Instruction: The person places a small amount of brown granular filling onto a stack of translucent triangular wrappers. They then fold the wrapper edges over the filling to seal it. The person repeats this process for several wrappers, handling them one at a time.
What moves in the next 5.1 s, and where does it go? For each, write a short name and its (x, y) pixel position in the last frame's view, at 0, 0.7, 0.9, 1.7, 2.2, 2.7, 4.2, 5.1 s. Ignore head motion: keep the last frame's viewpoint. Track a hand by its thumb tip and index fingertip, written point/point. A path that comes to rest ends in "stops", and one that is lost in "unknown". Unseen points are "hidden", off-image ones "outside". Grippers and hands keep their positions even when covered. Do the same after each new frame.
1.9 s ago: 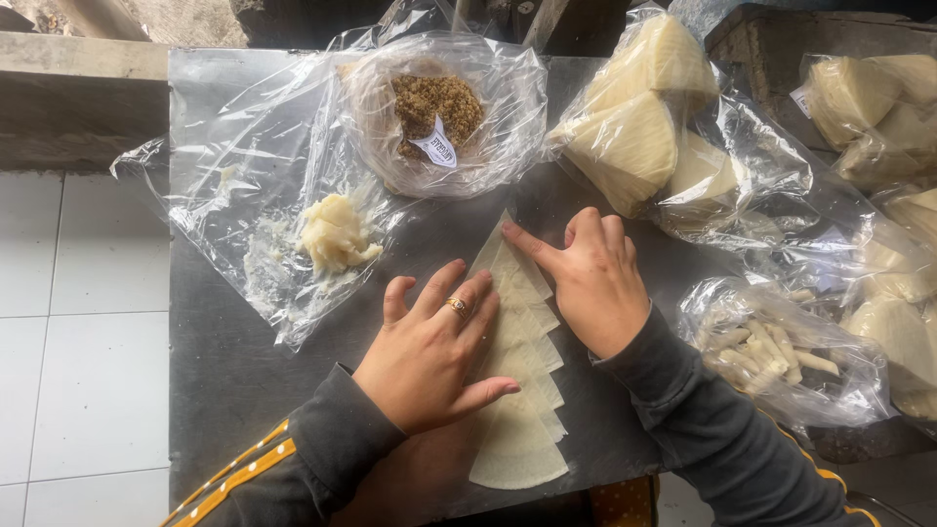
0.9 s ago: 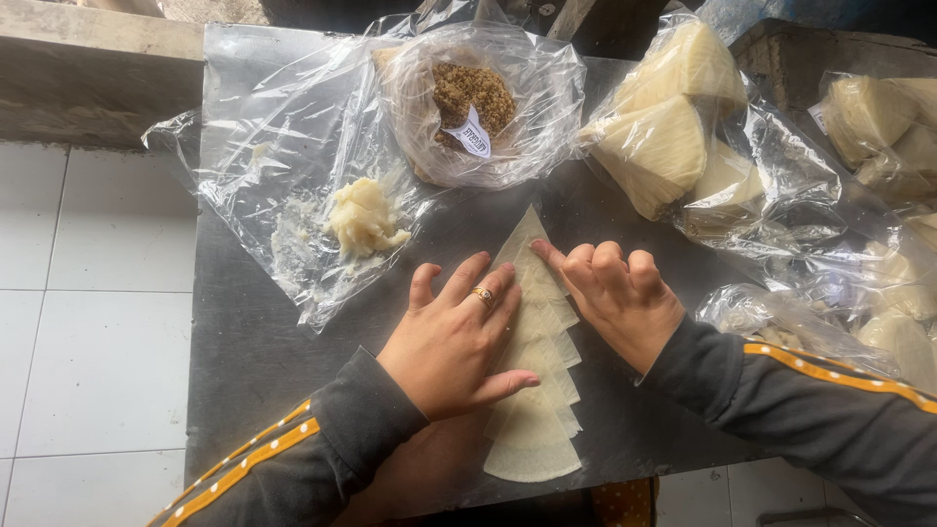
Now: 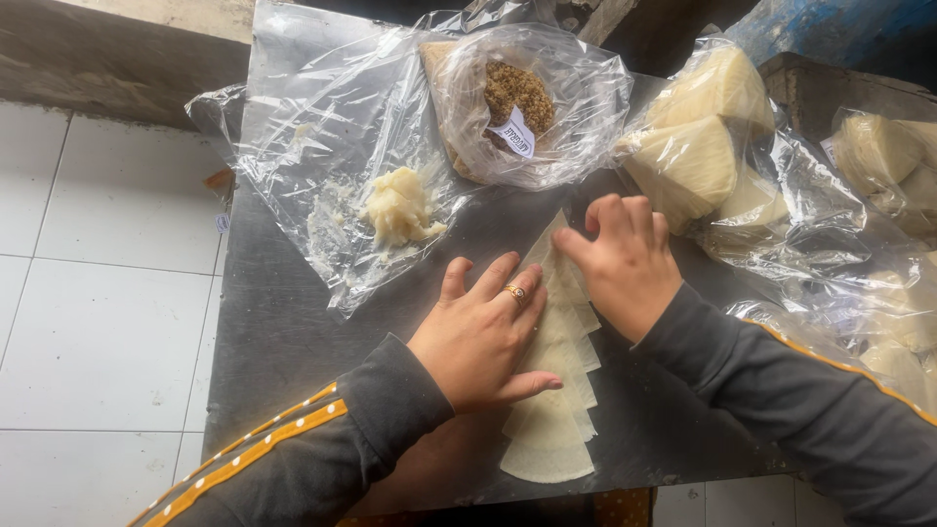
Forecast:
white folded paper scoop: (514, 133) (514, 133) (514, 133) (514, 133) (514, 133) (514, 133) (507, 154) (513, 123)
left hand: (557, 381)/(533, 285) (556, 383)/(532, 285) (556, 383)/(532, 285) (556, 384)/(531, 286) (553, 380)/(532, 285) (550, 370)/(520, 297) (527, 366)/(516, 334) (527, 370)/(510, 342)
right hand: (584, 255)/(559, 238) (607, 272)/(557, 241) (626, 249)/(581, 213) (629, 242)/(577, 206) (613, 256)/(571, 221) (618, 288)/(569, 258) (502, 183)/(523, 124) (529, 131)/(553, 94)

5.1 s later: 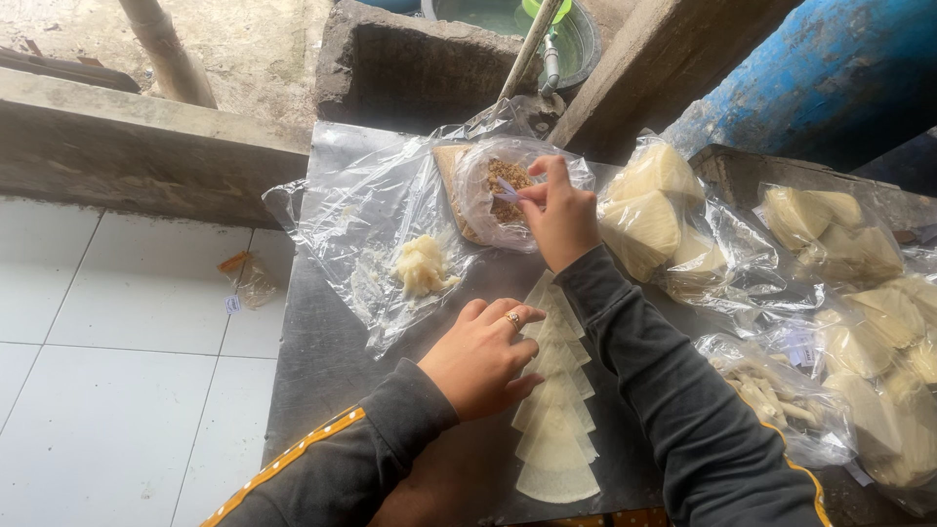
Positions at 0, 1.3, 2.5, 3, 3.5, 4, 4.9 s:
white folded paper scoop: (507, 192) (598, 434) (595, 456) (597, 459) (597, 459) (600, 465) (593, 454)
small portion of brown granular filling: hidden (576, 450) hidden (564, 474) stops
left hand: (537, 383)/(520, 360) (540, 344)/(533, 333) stops
right hand: (519, 197)/(536, 169) (615, 412)/(616, 388) (628, 474)/(623, 465) (629, 477)/(625, 469) stops

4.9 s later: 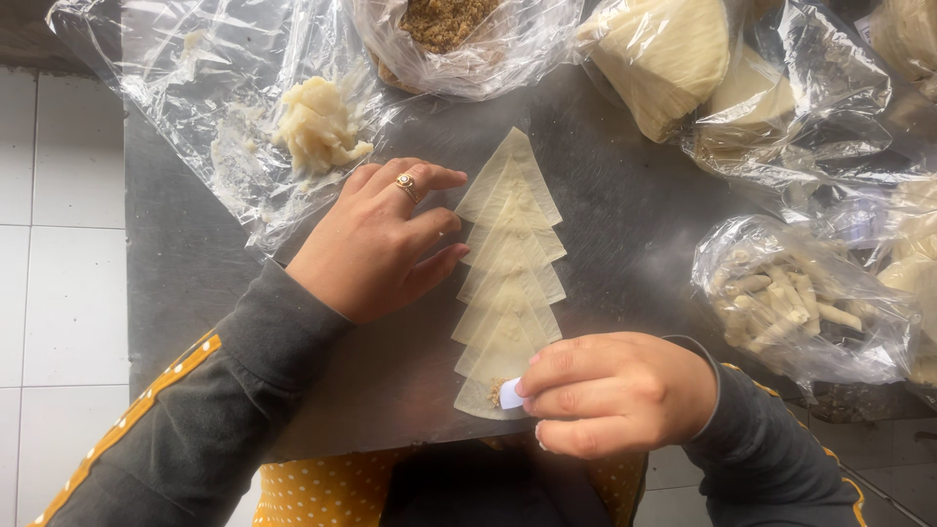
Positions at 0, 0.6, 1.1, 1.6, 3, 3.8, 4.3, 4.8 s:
white folded paper scoop: (511, 394) (564, 374) (617, 302) (630, 318) (642, 293) stops
small portion of brown granular filling: (496, 394) (506, 395) (506, 395) (506, 395) (506, 395) (506, 395) (510, 384) (521, 382)
left hand: (458, 254)/(446, 236) (456, 247)/(450, 234) (405, 258)/(435, 216) (277, 296)/(269, 269) unknown
right hand: (550, 433)/(549, 425) (614, 369)/(625, 368) (638, 326)/(642, 310) (653, 339)/(647, 324) (638, 406)/(697, 417) (581, 452)/(638, 375) (556, 434)/(581, 358) (567, 417)/(615, 359)

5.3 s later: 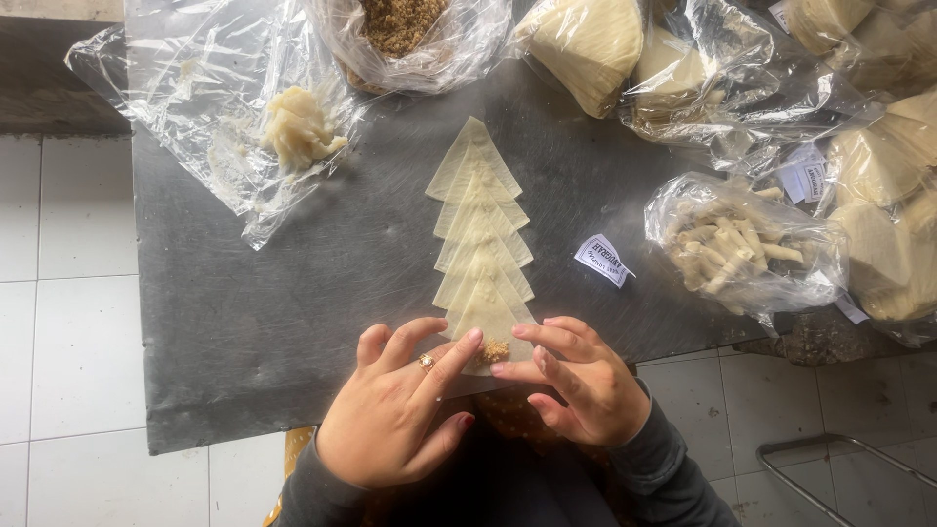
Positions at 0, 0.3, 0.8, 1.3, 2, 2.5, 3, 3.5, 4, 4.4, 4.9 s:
left hand: (464, 418)/(475, 327) (456, 419)/(466, 326) (456, 424)/(464, 325) (461, 423)/(469, 326) (462, 427)/(475, 328) (463, 428)/(478, 326) (420, 374)/(413, 341) (452, 373)/(436, 366) (453, 364)/(441, 359) (474, 368)/(457, 358) (474, 360)/(462, 353)
right hand: (530, 395)/(545, 347) (514, 408)/(527, 356) (530, 365)/(559, 308) (531, 365)/(545, 316) (532, 359)/(539, 314) (534, 371)/(554, 321) (547, 362)/(596, 305) (526, 376)/(567, 309) (531, 362)/(557, 300) (518, 368)/(577, 300) (514, 362)/(581, 309)

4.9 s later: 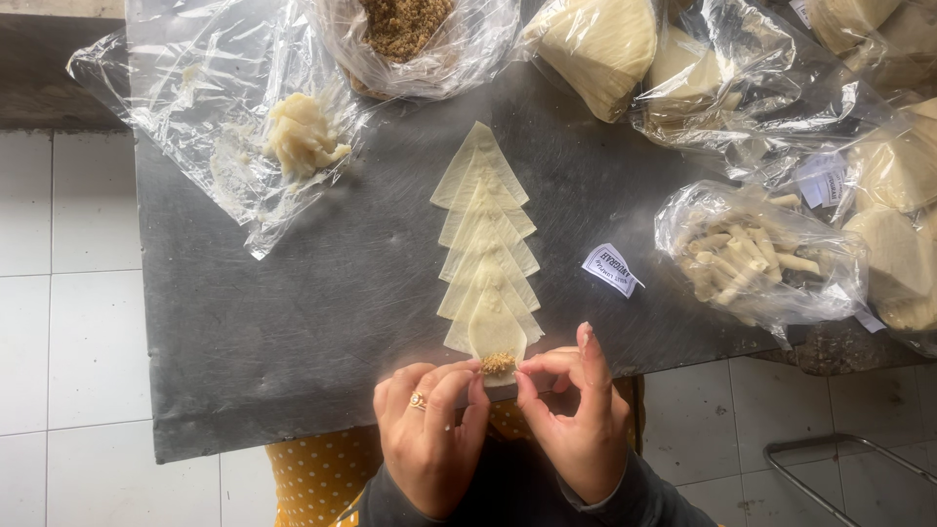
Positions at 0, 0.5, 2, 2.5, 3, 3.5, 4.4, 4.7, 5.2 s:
left hand: (478, 372)/(466, 367) (492, 389)/(495, 368) (489, 391)/(498, 339) (484, 377)/(492, 358) (482, 374)/(497, 362) (485, 374)/(493, 361) (486, 387)/(470, 363) (472, 390)/(445, 370) (469, 379)/(447, 356)
right hand: (519, 373)/(589, 324) (508, 379)/(564, 326) (504, 377)/(527, 359) (503, 377)/(514, 348) (506, 377)/(537, 312) (507, 368)/(537, 262) (510, 377)/(552, 289) (517, 396)/(582, 312) (541, 361)/(577, 308)

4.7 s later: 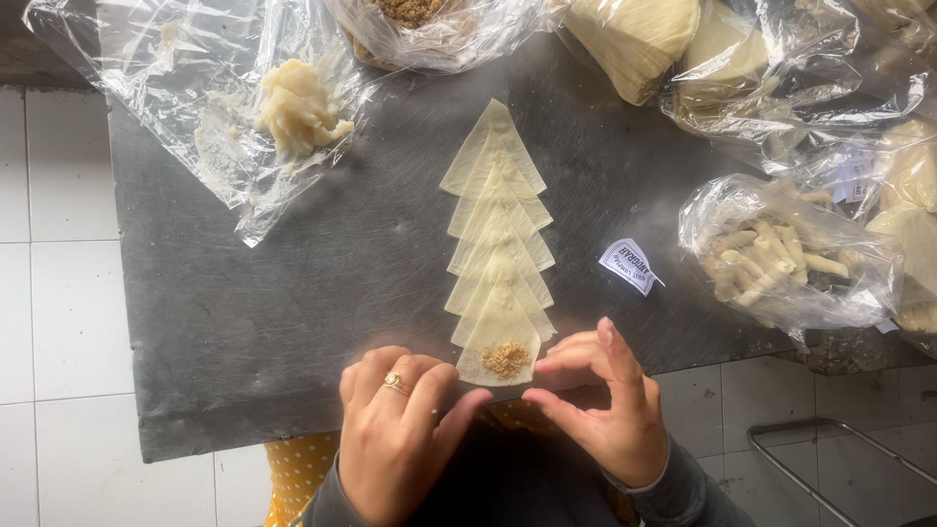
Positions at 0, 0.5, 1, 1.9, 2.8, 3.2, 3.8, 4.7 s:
left hand: (481, 392)/(453, 371) (477, 378)/(454, 354) (488, 385)/(478, 342) (427, 359)/(425, 345) (417, 359)/(413, 339) (415, 359)/(410, 340) (416, 357)/(411, 339) (405, 362)/(400, 349)
right hand: (527, 397)/(606, 314) (554, 361)/(604, 312) (565, 367)/(598, 317) (546, 375)/(571, 325) (568, 387)/(609, 352) (553, 392)/(585, 363) (535, 384)/(566, 351) (573, 384)/(625, 356)

